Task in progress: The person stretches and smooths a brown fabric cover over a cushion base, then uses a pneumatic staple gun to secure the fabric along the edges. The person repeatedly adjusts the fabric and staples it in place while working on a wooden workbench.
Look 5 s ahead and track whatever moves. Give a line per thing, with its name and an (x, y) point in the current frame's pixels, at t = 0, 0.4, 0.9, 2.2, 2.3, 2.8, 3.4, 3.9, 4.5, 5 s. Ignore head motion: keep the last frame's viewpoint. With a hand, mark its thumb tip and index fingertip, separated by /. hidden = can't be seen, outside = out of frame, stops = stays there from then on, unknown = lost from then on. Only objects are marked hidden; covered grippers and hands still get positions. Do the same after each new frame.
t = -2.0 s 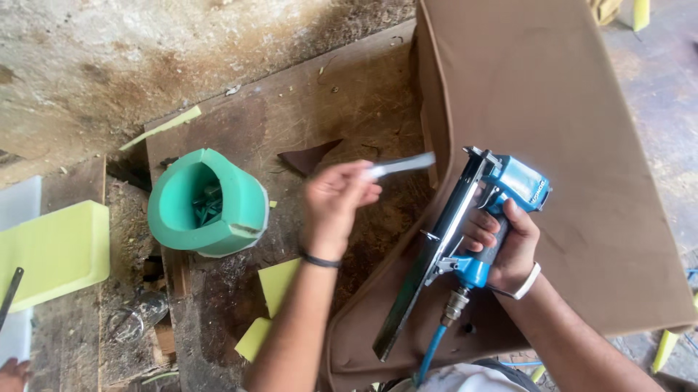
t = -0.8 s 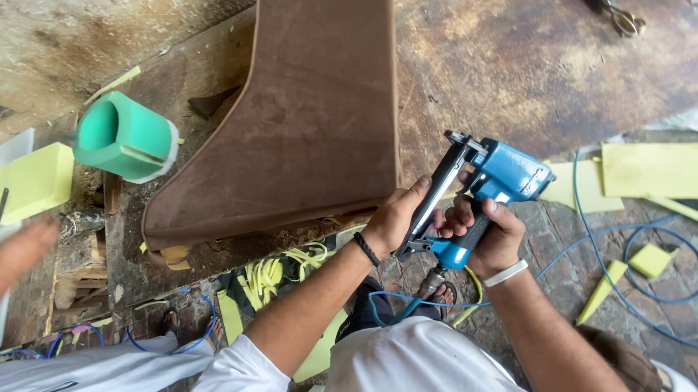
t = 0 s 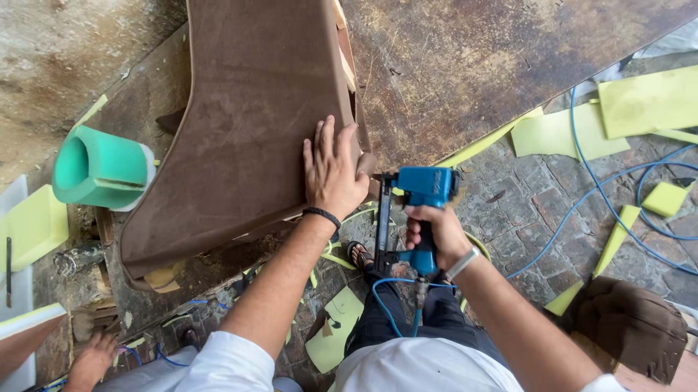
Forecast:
blue pneumatic staple gun: (420, 209) (411, 196) (417, 198) (398, 233) (387, 235) (388, 235) (326, 245) (276, 253) (363, 248) (483, 115)
brown fabric-covered cushion base: (256, 131) (255, 133) (261, 138) (261, 138) (261, 138) (259, 143) (247, 132) (249, 126) (250, 109) (270, 82)
left hand: (358, 171)/(349, 125) (358, 168)/(352, 127) (337, 172)/(326, 123) (311, 152)/(311, 127) (310, 145)/(315, 125) (277, 184)/(262, 145) (233, 220)/(226, 176) (195, 235)/(204, 191) (248, 175)/(227, 134) (352, 53)/(312, 12)
right hand: (407, 212)/(411, 214) (403, 199)/(392, 199) (410, 200)/(398, 197) (413, 261)/(398, 220) (410, 257)/(393, 218) (395, 256)/(380, 218) (332, 269)/(309, 228) (282, 262)/(261, 236) (375, 268)/(347, 228) (486, 132)/(477, 98)

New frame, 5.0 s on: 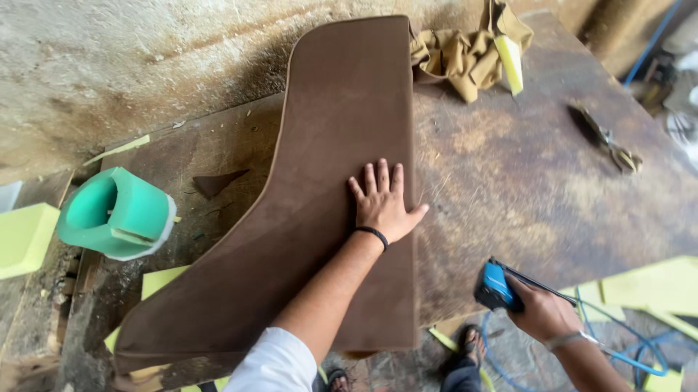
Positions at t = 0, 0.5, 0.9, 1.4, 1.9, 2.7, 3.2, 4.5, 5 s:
blue pneumatic staple gun: (506, 289) (508, 194) stops
brown fabric-covered cushion base: (333, 201) (335, 186) (340, 233) (358, 223) (359, 206) (356, 220) (294, 159) (363, 189) (357, 178)
left hand: (417, 209)/(393, 163) (390, 216)/(389, 192) (353, 345)/(339, 300) (322, 205)/(294, 184) (286, 202)/(269, 194) (112, 329)/(92, 364) (57, 228)/(53, 221) (299, 167)/(272, 166) (313, 149)/(284, 128)
right hand: (508, 308)/(506, 273) (503, 219)/(495, 190) (508, 221)/(503, 193) (362, 168)/(342, 139) (327, 145)/(337, 139) (405, 77)/(401, 75) (453, 123)/(460, 93) (403, 200)/(393, 182) (332, 152)/(325, 147)

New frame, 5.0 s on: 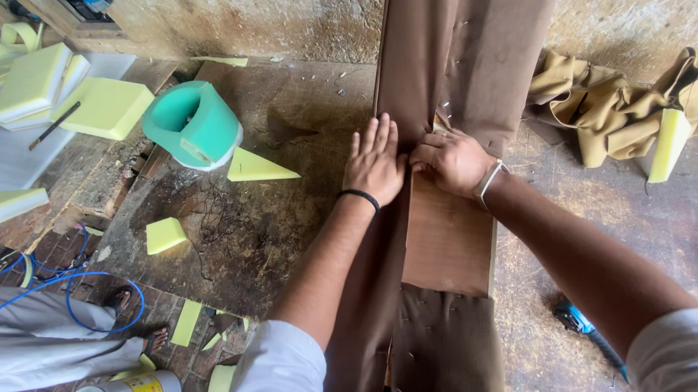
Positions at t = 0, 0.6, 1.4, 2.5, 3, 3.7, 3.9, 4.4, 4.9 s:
blue pneumatic staple gun: (583, 329) (583, 329) (521, 138) (436, 165) (433, 170) (421, 164) stops
brown fabric-covered cushion base: (425, 212) (422, 203) (429, 206) (418, 213) (418, 221) (415, 241) (403, 246) stops
left hand: (401, 154)/(385, 117) (417, 165)/(411, 132) (418, 168)/(379, 122) (391, 216)/(359, 174) (366, 221)/(357, 188) (337, 193)/(355, 175) (336, 193)/(357, 174) (339, 193)/(356, 174) (361, 196)/(351, 161)
right hand: (416, 171)/(413, 161) (557, 349)/(597, 324) (500, 155)/(511, 155) (432, 173)/(442, 173) (433, 176)/(447, 178) (406, 210)/(429, 173) (373, 240)/(415, 196) (382, 208)/(414, 188) (390, 212)/(393, 198)

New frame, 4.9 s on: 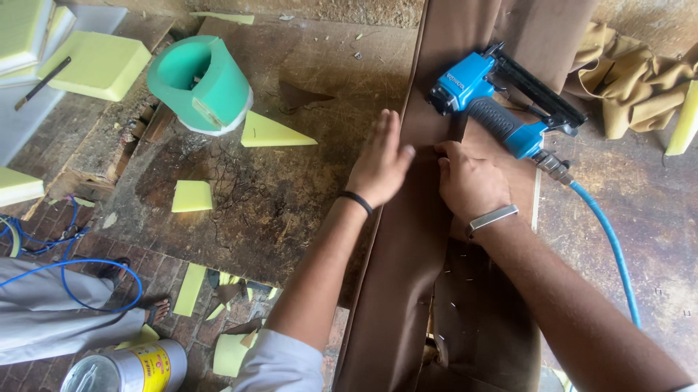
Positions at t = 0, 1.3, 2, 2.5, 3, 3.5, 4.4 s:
blue pneumatic staple gun: (497, 102) (468, 147) (485, 121) (484, 149) (484, 149) (493, 184) (450, 281)
brown fabric-covered cushion base: (458, 196) (448, 187) (452, 197) (446, 212) (442, 215) (444, 216) (434, 197)
left hand: (410, 147)/(395, 113) (431, 178)/(396, 141) (372, 215)/(357, 200) (383, 247)/(360, 215) (397, 266)/(396, 229) (393, 260)/(392, 222) (393, 249)/(394, 212)
right hand: (443, 161)/(444, 148) (455, 164)/(473, 164) (460, 151)/(471, 105) (438, 273)/(415, 265) (453, 196)/(470, 157) (470, 186)/(477, 165) (459, 280)/(462, 255)

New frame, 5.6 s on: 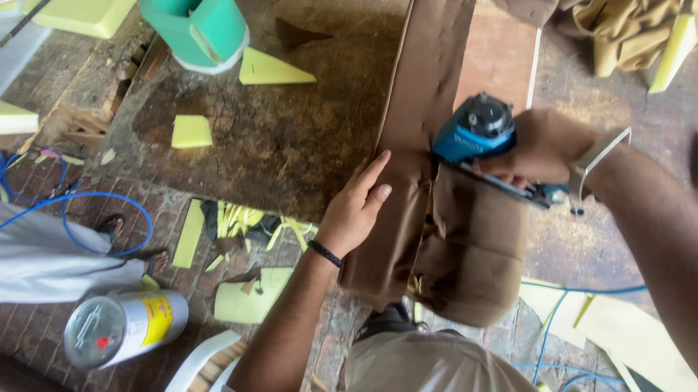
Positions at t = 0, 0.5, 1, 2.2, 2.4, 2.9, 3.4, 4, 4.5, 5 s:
blue pneumatic staple gun: (491, 147) (478, 121) (458, 181) (532, 150) (493, 128) (544, 119) (569, 114) (495, 102) (447, 129) (464, 127)
brown fabric-covered cushion base: (464, 109) (460, 104) (445, 92) (477, 57) (475, 58) (456, 70) (428, 107) (459, 80) (515, 44) (528, 20)
left hand: (391, 182)/(386, 145) (407, 190)/(395, 152) (414, 198)/(390, 152) (458, 125)/(448, 76) (453, 134)/(449, 84) (506, 162)/(486, 99) (434, 209)/(459, 169) (436, 11)/outside outside outside
right hand: (479, 171)/(495, 167) (491, 160)/(497, 149) (452, 209)/(476, 213) (519, 181)/(529, 148) (500, 156)/(519, 106) (529, 136)/(542, 123) (569, 130)/(574, 125) (525, 125)/(524, 92) (472, 132)/(451, 110) outside

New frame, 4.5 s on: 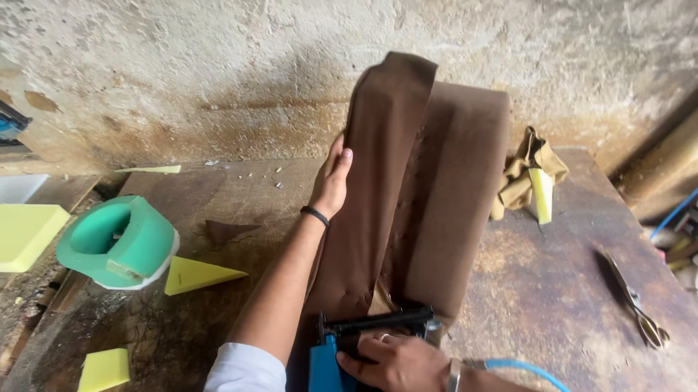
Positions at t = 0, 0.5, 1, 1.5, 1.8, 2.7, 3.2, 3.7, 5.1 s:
blue pneumatic staple gun: (354, 351) (372, 340) (372, 340) (360, 343) (439, 217) (424, 146) (472, 192) (490, 227) (404, 160)
brown fabric-covered cushion base: (398, 245) (398, 239) (392, 236) (396, 248) (389, 258) (391, 249) (388, 246) (371, 234) (383, 235)
left hand: (349, 150)/(343, 130) (351, 142)/(339, 127) (391, 152)/(392, 113) (396, 150)/(385, 110) (396, 151)/(377, 112) (406, 161)/(376, 112) (391, 171)/(369, 133) (425, 226)/(421, 198) (381, 188)/(328, 134)
right hand: (372, 382)/(346, 360) (404, 137)/(421, 95) (405, 177)/(412, 164) (380, 353)/(370, 334) (442, 257)/(448, 236) (433, 190)/(442, 180) (467, 200)/(456, 190) (495, 240)/(468, 223) (414, 197)/(428, 191)

